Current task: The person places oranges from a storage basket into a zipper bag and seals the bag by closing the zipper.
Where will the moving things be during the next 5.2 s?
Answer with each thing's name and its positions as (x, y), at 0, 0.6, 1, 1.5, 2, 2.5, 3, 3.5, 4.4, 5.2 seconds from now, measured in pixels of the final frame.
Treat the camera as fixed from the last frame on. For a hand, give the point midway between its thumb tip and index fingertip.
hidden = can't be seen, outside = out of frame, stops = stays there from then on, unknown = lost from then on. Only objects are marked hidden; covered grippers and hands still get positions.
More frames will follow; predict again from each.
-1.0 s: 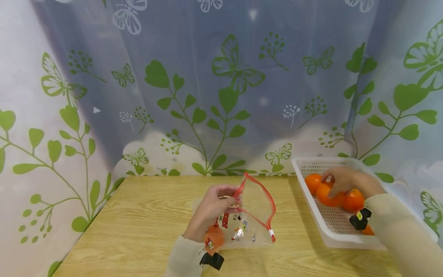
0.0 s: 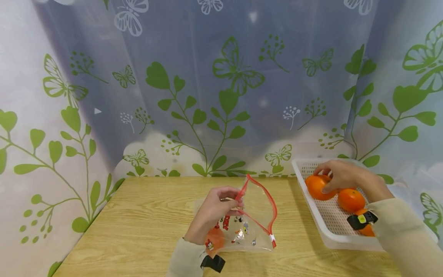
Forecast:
orange: (322, 188) (319, 186) (313, 189) (307, 193) (305, 196) (304, 198) (301, 198) (297, 198) (291, 200) (285, 203)
left hand: (242, 195) (242, 195) (243, 195) (244, 196) (246, 198) (250, 201) stops
right hand: (312, 182) (311, 181) (306, 186) (302, 188) (302, 191) (301, 194) (299, 193) (294, 194) (288, 197) (283, 198)

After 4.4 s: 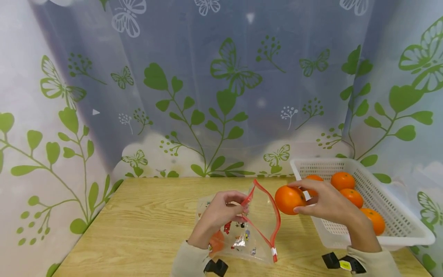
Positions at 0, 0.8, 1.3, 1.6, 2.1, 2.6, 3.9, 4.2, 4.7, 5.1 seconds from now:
orange: (289, 200) (283, 203) (275, 206) (272, 208) (268, 212) (267, 214) hidden hidden hidden hidden
right hand: (286, 196) (281, 198) (272, 200) (269, 202) (267, 206) (264, 209) (274, 199) (276, 198) (283, 195) (293, 189)

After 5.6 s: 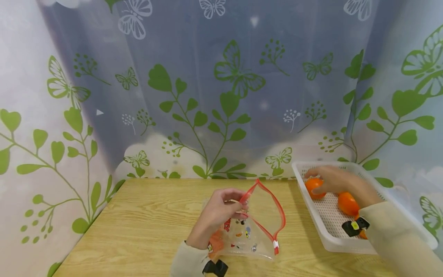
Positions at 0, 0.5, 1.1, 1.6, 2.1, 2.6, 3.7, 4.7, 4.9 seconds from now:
right hand: (303, 184) (310, 184) (309, 182) (307, 185) (310, 187) (310, 189) (313, 185) (304, 187) (302, 189)

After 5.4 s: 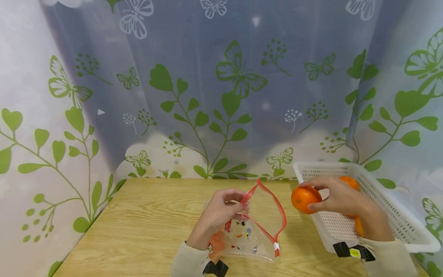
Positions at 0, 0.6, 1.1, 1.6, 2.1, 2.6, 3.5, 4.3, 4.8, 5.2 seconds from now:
orange: (306, 199) (304, 205) (306, 207) (303, 204) (300, 202) (292, 204) (284, 208) (277, 216) (275, 221) (274, 224)
right hand: (298, 196) (297, 201) (299, 202) (296, 200) (293, 197) (286, 199) (278, 203) (271, 210) (269, 215) (269, 218)

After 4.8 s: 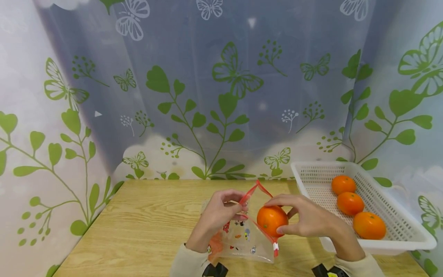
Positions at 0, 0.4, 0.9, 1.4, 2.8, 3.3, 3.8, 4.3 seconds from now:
orange: (273, 220) (272, 223) (231, 233) stops
right hand: (267, 215) (267, 217) (270, 211) (277, 206) (286, 202) (289, 199) (296, 196) (307, 193)

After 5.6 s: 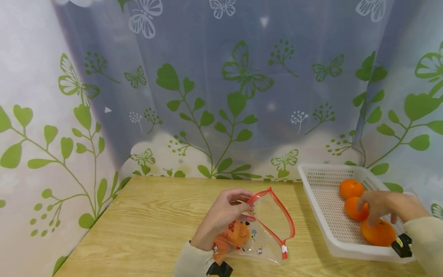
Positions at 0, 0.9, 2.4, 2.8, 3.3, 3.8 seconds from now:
orange: (378, 232) (376, 232) (370, 228) (360, 212) (352, 204) (344, 200)
right hand: (355, 214) (359, 218) (356, 215) (348, 204) (341, 194) (335, 193)

